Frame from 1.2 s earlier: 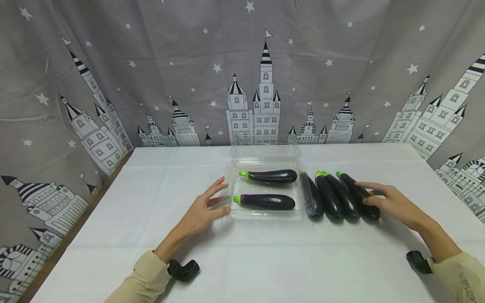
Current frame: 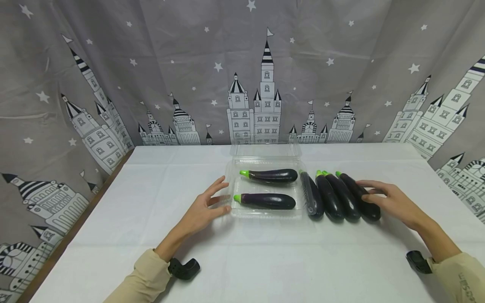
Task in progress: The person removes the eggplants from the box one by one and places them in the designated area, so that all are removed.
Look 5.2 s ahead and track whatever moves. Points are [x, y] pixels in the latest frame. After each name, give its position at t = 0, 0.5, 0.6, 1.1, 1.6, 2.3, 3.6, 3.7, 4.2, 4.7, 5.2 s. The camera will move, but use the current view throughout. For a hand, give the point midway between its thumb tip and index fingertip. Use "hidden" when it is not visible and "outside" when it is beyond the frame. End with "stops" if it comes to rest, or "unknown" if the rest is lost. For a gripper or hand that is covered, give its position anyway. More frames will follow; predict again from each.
dark purple eggplant: [267, 201] [267, 201] [267, 201] [267, 201] [267, 201] [267, 201] [264, 201] [264, 201] [264, 201] [264, 197] [267, 191]
right hand: [349, 189] [350, 181] [349, 180] [335, 179] [312, 185] [277, 192] [252, 201] [252, 201] [252, 201] [251, 199] [252, 192]

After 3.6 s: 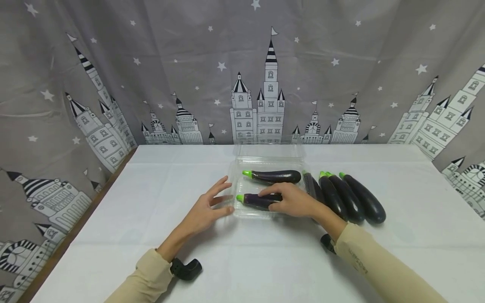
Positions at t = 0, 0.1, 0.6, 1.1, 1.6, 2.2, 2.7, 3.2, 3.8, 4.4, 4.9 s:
dark purple eggplant: [267, 202] [267, 202] [267, 202] [267, 198] [270, 192] [271, 187] [271, 186] [274, 182] [277, 178] [282, 177] [305, 181]
right hand: [255, 201] [255, 202] [255, 201] [254, 200] [255, 193] [256, 188] [256, 188] [259, 180] [263, 175] [268, 172] [289, 179]

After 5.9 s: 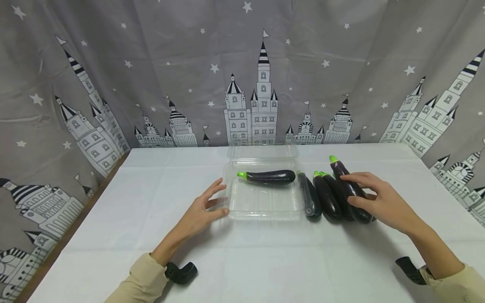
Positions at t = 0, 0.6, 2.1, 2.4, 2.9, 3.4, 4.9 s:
dark purple eggplant: [351, 190] [376, 186] [375, 197] stops
right hand: [334, 187] [360, 179] [359, 191] [358, 189] [359, 189] [359, 183] [291, 188]

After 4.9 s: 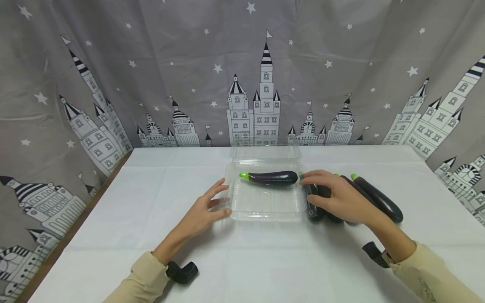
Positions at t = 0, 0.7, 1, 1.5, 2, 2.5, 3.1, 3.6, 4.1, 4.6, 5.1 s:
dark purple eggplant: [271, 178] [271, 178] [270, 178] [268, 184] [270, 190] [270, 187] [273, 184] [274, 183] [276, 180] [280, 176] [296, 181]
right hand: [293, 189] [265, 177] [262, 176] [259, 184] [257, 193] [258, 192] [259, 185] [260, 183] [262, 180] [266, 175] [283, 179]

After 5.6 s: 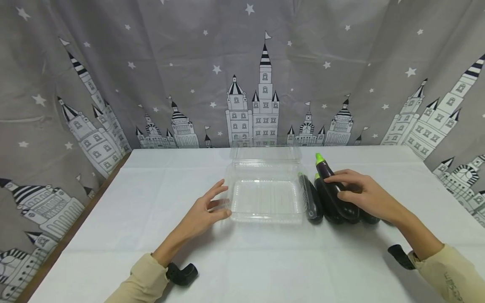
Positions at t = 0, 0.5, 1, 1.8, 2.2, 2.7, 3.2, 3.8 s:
dark purple eggplant: [336, 189] [360, 192] [384, 190] [403, 197] [399, 197] [396, 199] stops
right hand: [320, 187] [344, 190] [367, 185] [385, 191] stops

